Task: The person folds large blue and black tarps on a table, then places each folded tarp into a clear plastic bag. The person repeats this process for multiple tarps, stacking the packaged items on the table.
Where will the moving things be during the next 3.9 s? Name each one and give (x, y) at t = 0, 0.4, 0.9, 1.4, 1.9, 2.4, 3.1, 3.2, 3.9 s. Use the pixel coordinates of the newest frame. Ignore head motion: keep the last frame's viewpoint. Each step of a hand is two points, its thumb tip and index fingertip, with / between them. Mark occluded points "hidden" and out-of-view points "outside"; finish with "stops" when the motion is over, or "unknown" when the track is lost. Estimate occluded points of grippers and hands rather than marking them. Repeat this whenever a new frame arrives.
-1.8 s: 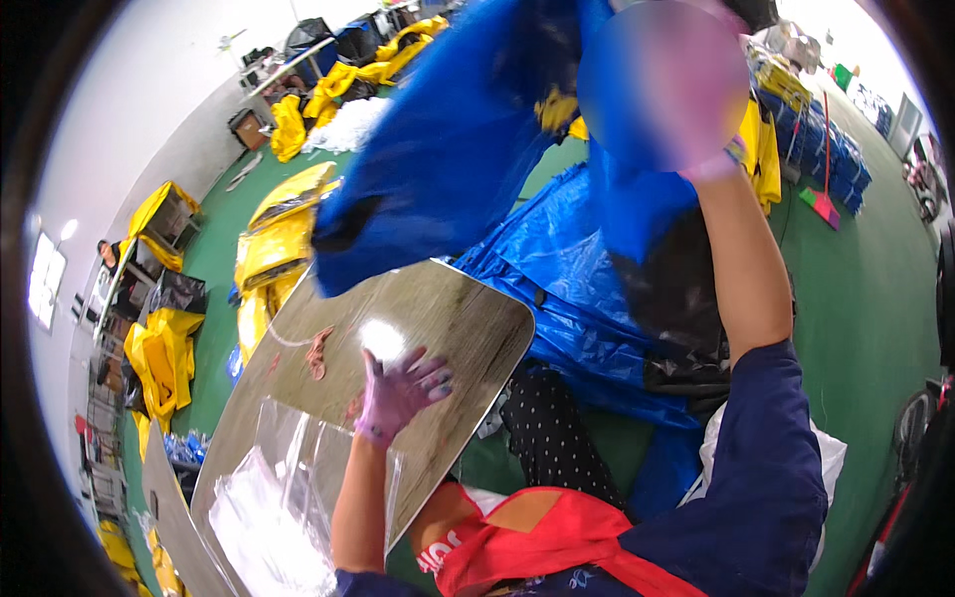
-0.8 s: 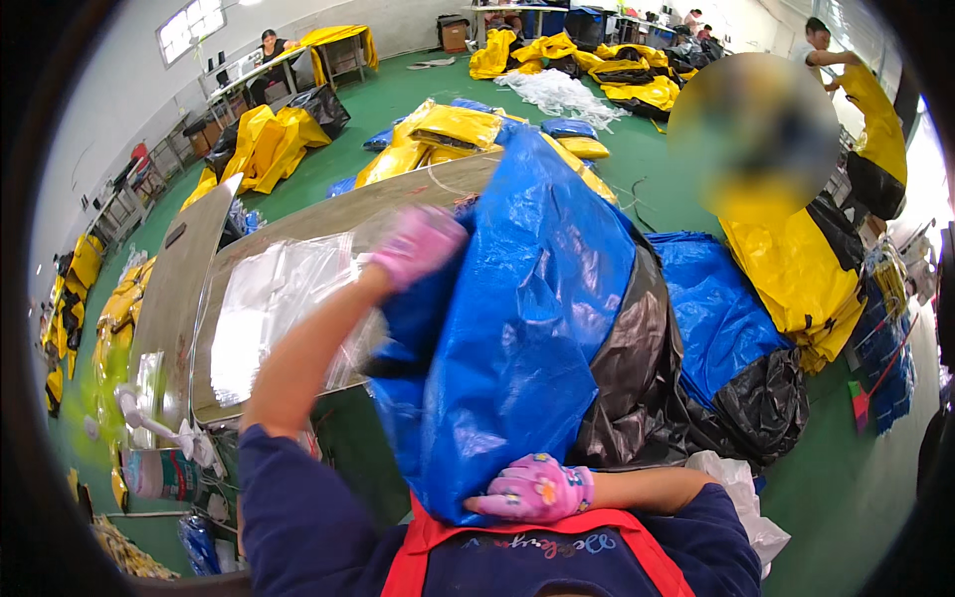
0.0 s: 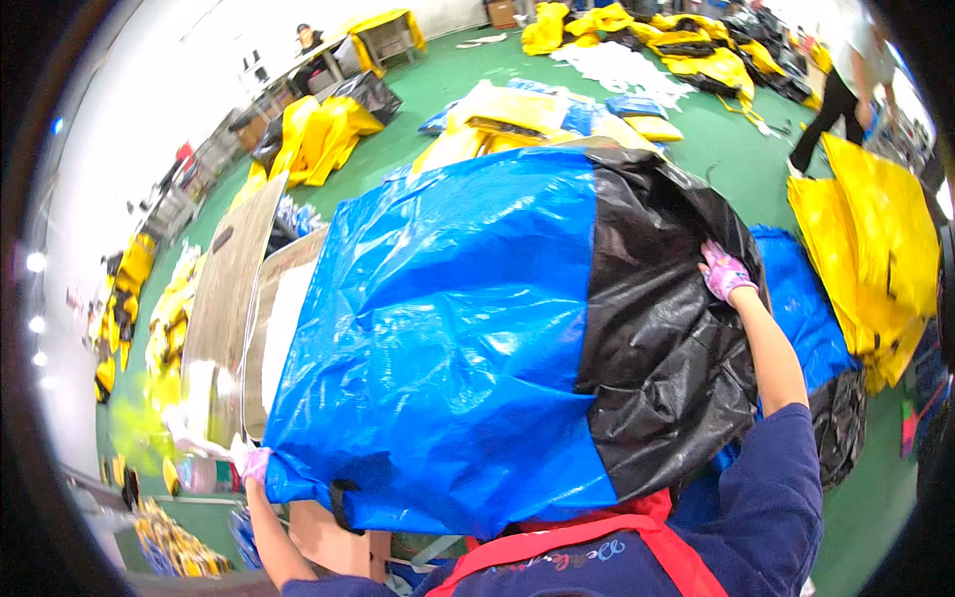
blue and black tarp: (507, 336) (489, 329) (505, 310) (468, 307) (467, 388) (473, 376) (547, 347) (536, 363) (518, 347)
left hand: (267, 449)/(268, 455) (440, 383)/(422, 337) (522, 367)/(525, 323) (499, 298)/(490, 271) (432, 402)/(414, 372) (277, 402)/(268, 385) (406, 347)/(387, 318) (405, 348)/(386, 320) (454, 401)/(473, 388)
right hand: (701, 267)/(705, 244) (640, 182)/(653, 156) (611, 147)/(621, 132) (702, 352)/(711, 262) (595, 403)/(547, 388) (490, 400)/(472, 350) (661, 275)/(659, 243) (665, 353)/(657, 303) (599, 286)/(620, 275)

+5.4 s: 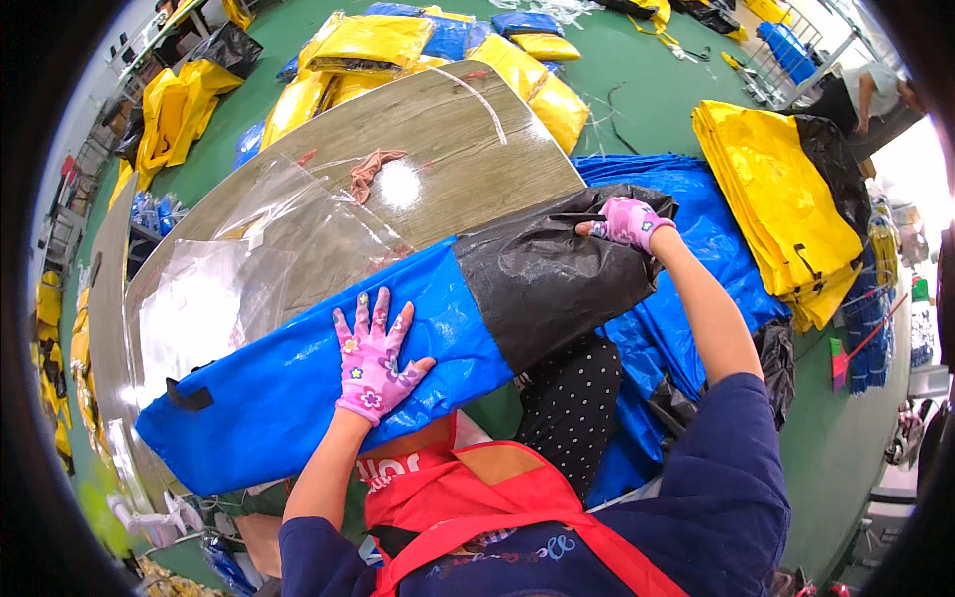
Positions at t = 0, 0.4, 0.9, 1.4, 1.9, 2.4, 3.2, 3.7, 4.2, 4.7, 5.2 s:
blue and black tarp: (418, 336) (408, 339) (292, 392) (280, 396) (281, 395) (357, 332) (430, 425) (496, 353) (520, 366) (505, 381) (394, 454)
clear plastic bag: hidden hidden hidden hidden hidden hidden (290, 275) (290, 275) (304, 269) (301, 349) (271, 359)
left hand: (430, 358)/(409, 304) (500, 323)/(476, 263) (465, 406)/(465, 366) (290, 399)/(264, 366) (152, 466)/(163, 451) (442, 277)/(430, 246) (357, 307)/(406, 287) (389, 301)/(379, 268) (352, 289)/(347, 255) (367, 341)/(368, 307) (348, 378)/(349, 338)
right hand: (577, 235)/(609, 233) (670, 222)/(669, 212) (369, 412)/(327, 386) (278, 416)/(256, 359) (291, 395)/(272, 353) (330, 433)/(315, 403) (546, 387)/(537, 370) (543, 419)/(541, 392) (576, 434)/(578, 404) (579, 444)/(574, 409) (476, 478)/(484, 454)

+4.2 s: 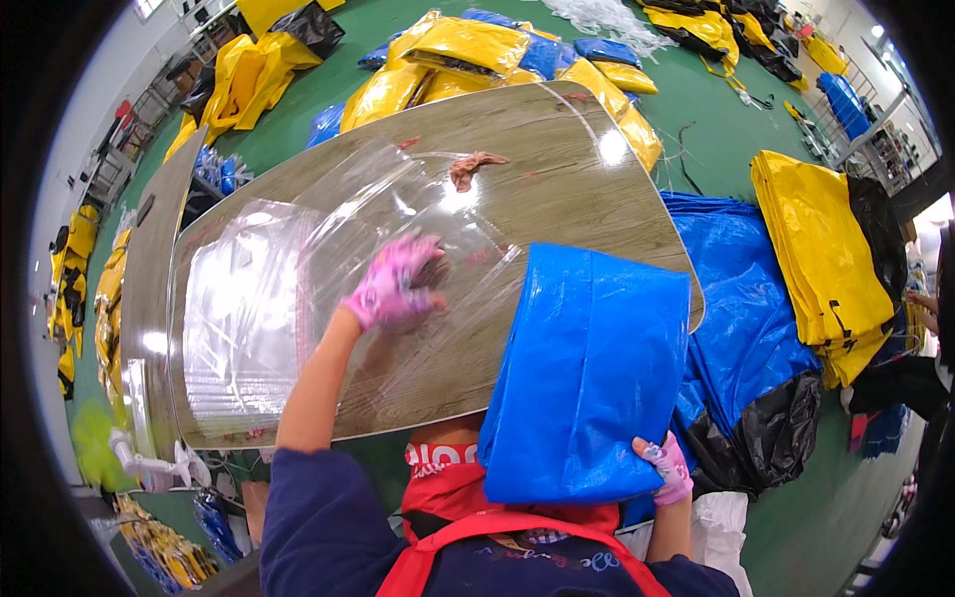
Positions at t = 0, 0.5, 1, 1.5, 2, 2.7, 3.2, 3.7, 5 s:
blue and black tarp: (588, 373) (576, 385) (456, 442) (451, 438) (451, 431) (437, 445) (469, 441) (473, 451) (451, 353)
clear plastic bag: (410, 246) (392, 324) (382, 325) (410, 307) (443, 303) (407, 341) (445, 359) (445, 415) (373, 366)
left hand: (438, 277)/(436, 243) (444, 330)/(450, 296) (430, 361)/(434, 322) (418, 395)/(408, 345) (399, 391)/(389, 349) (365, 406)/(371, 392) (392, 417)/(390, 400) (413, 463)/(411, 426) (459, 441)/(455, 436)
right hand: (633, 442)/(634, 416) (638, 450)/(633, 419) (531, 476)/(539, 455) (516, 310)/(517, 304) (512, 347)/(518, 345) (486, 424)/(497, 372) (550, 442)/(555, 419) (548, 402)/(532, 378) (565, 458)/(606, 383)

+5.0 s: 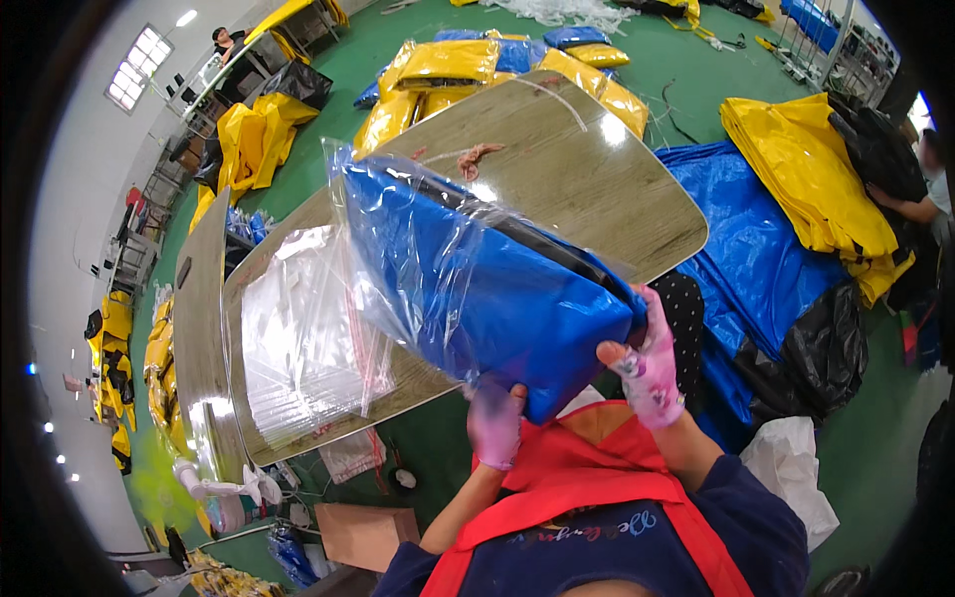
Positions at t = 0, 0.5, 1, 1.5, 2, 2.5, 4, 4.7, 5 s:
blue and black tarp: (492, 291) (511, 293) (507, 348) (514, 387) (497, 271) (539, 107) (564, 266) (533, 362) (532, 363)
clear plastic bag: (425, 261) (469, 263) (485, 313) (509, 370) (471, 267) (527, 87) (563, 276) (532, 356) (531, 356)
left hand: (514, 386)/(510, 382) (534, 293)/(535, 204) (424, 358)/(401, 336) (496, 481)/(487, 445) (517, 383)/(492, 352) (578, 275)/(552, 238) (350, 243)/(363, 206) (423, 257)/(441, 273) (436, 257)/(450, 264)
right hand: (601, 351)/(626, 284) (585, 322)/(616, 269) (623, 417)/(628, 370) (601, 452)/(589, 409) (604, 316)/(639, 253) (693, 205)/(705, 184) (734, 141)/(699, 137) (472, 310)/(470, 269) (473, 287)/(480, 276)

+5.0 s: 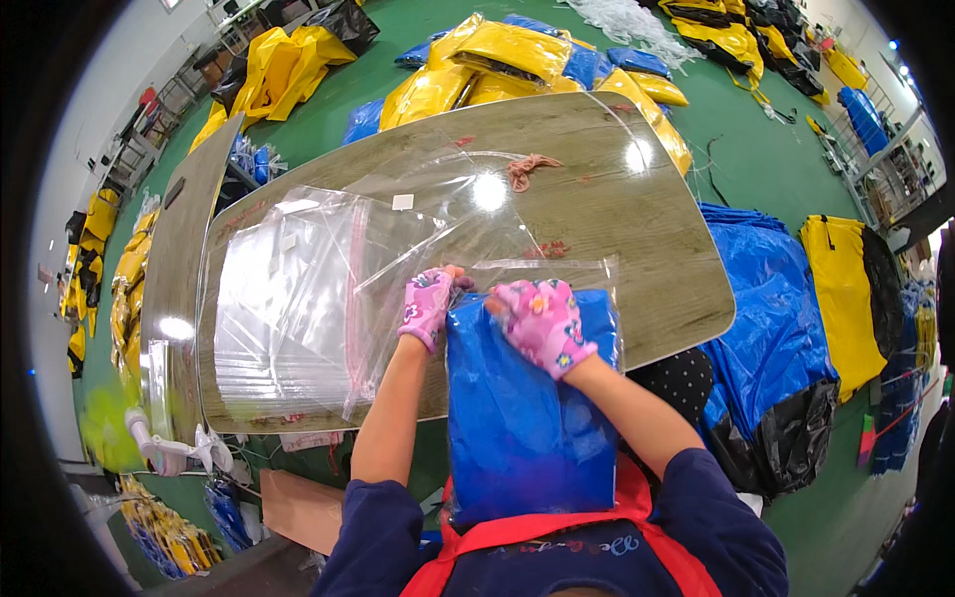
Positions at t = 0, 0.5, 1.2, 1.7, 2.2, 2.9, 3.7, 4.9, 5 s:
blue and black tarp: (533, 403) (534, 389) (528, 378) (564, 400) (549, 422) (611, 452) (613, 39) (584, 15) (584, 15)
clear plastic bag: (533, 396) (534, 383) (529, 371) (564, 400) (549, 422) (611, 452) (613, 39) (584, 15) (584, 15)
blue and black tarp: (764, 328) (764, 328) (764, 328) (764, 328) (764, 328) (764, 328) (784, 331) (569, 337) (572, 331)
left hand: (456, 265)/(467, 274) (437, 264)/(449, 262) (399, 264)/(423, 265) (401, 394)/(407, 390) (509, 360)/(515, 277) (539, 413)/(537, 326) (549, 143)/(536, 154) (314, 303)/(301, 270) (360, 291)/(351, 257)
right hand: (493, 312)/(500, 299) (540, 139)/(534, 137) (632, 243)/(607, 236) (677, 399)/(667, 383) (666, 402)/(663, 401) (591, 408)/(590, 346) (761, 297)/(758, 302) (750, 277)/(742, 269) (740, 279)/(730, 267)

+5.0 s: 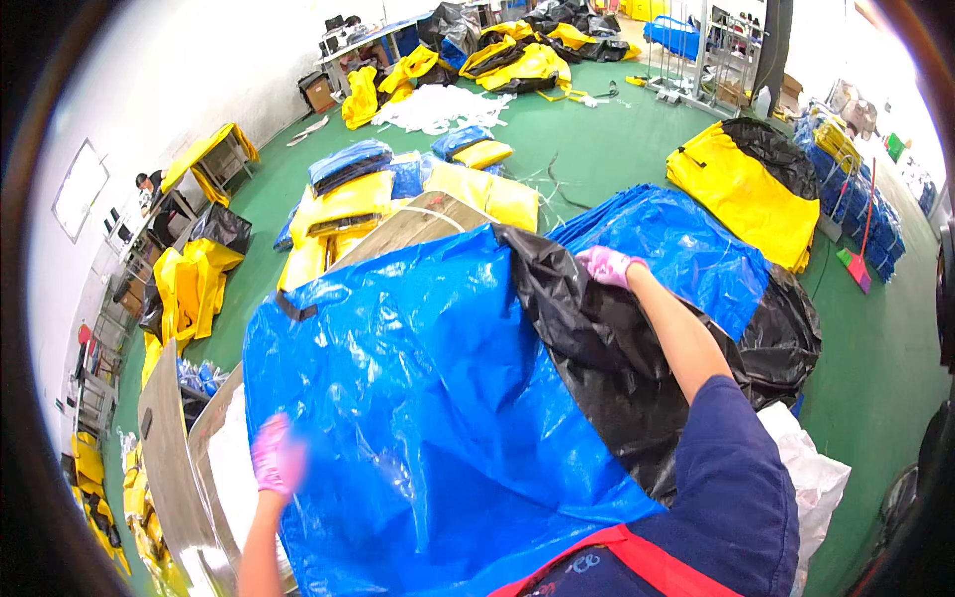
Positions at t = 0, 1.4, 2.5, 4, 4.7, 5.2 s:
blue and black tarp: (463, 403) (459, 368) (491, 355) (490, 340) (470, 349) (425, 398)
left hand: (305, 455)/(287, 433) (418, 418)/(394, 386) (469, 344)/(453, 309) (535, 309)/(525, 273) (532, 301)/(513, 268) (541, 298)/(524, 265)
right hand: (590, 267)/(577, 264) (503, 310)/(509, 317) (591, 198)/(597, 200) (608, 226)/(610, 232) (584, 204)/(588, 200) (545, 233)/(535, 225)

